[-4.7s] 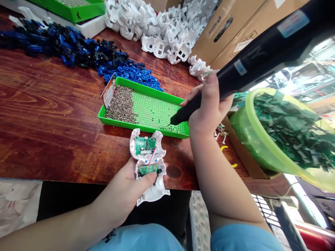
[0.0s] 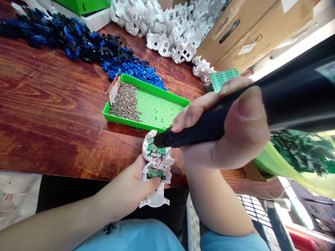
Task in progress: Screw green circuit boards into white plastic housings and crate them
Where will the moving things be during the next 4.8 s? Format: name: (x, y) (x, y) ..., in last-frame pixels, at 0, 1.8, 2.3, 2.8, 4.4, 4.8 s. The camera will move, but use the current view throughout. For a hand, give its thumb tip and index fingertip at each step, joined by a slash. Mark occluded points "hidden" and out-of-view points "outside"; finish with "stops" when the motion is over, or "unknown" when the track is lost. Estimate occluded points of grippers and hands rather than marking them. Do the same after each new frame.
black electric screwdriver: (249, 108) hidden (255, 160) (274, 126) (263, 189) (257, 193)
left hand: (166, 176)/(162, 155) (164, 188)/(167, 154) (165, 184)/(168, 155) (163, 185)/(165, 159) (167, 181)/(159, 144) (171, 177)/(162, 140)

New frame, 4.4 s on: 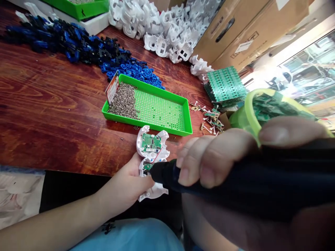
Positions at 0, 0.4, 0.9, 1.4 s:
black electric screwdriver: (254, 178) (249, 182) (286, 165) (326, 147)
white plastic housing with two circuit boards: (152, 160) (152, 159) (153, 163) (161, 199)
left hand: (164, 175)/(157, 141) (167, 171)/(159, 137) (161, 181)/(161, 153) (174, 218)/(169, 187)

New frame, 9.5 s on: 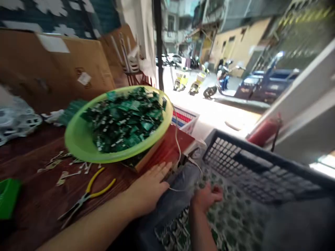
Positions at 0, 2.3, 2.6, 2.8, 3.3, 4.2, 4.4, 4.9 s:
left hand: (158, 189)/(168, 187) outside outside outside unknown

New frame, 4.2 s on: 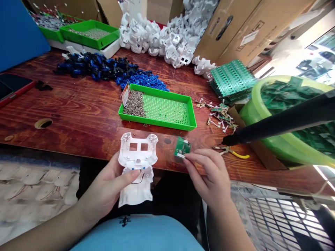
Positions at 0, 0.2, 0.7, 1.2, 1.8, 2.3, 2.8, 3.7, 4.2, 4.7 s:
black electric screwdriver: (283, 122) (283, 122) (283, 122) (283, 122) (283, 122) (274, 114) (281, 116) stops
white plastic housing: (137, 168) (149, 174) (157, 182) (153, 189) (152, 179) (154, 158) (155, 156) (149, 149) (153, 161) (163, 173)
square green circuit board: (182, 148) (168, 168) (160, 167) (155, 174) (158, 156) (158, 139) (155, 138) (146, 132) (151, 140) (163, 151)
small blue plastic button: hidden hidden hidden hidden hidden hidden hidden (143, 79) (155, 166) (164, 180)
left hand: (141, 167)/(138, 146) (154, 174)/(150, 151) (163, 189)/(161, 163) (156, 178)/(156, 169) (159, 161)/(161, 157) (158, 149)/(161, 140) (157, 151)/(159, 137) (143, 164)/(151, 135) (161, 172)/(156, 142) (167, 182)/(166, 152)
right hand: (187, 161)/(185, 157) (179, 179)/(176, 175) (169, 183)/(164, 178) (174, 184)/(175, 167) (200, 158)/(201, 147) (259, 107)/(277, 100) unknown

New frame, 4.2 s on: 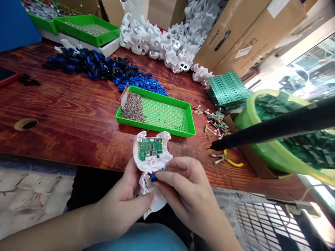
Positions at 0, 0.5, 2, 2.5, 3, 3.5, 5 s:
white plastic housing: (152, 171) (163, 185) hidden hidden (157, 155) stops
square green circuit board: (150, 149) (163, 160) hidden hidden (158, 143) stops
small blue plastic button: (154, 176) (163, 192) hidden hidden (156, 161) stops
narrow circuit board with wire: hidden hidden hidden hidden (207, 220) (167, 204) (158, 182)
left hand: (162, 185)/(156, 150) (168, 196)/(166, 161) unknown
right hand: (161, 183)/(158, 176) (175, 197)/(169, 194) (220, 135)/(217, 133) (208, 129)/(208, 125) (213, 229)/(216, 220) (174, 209)/(177, 201) (176, 187)/(170, 187)

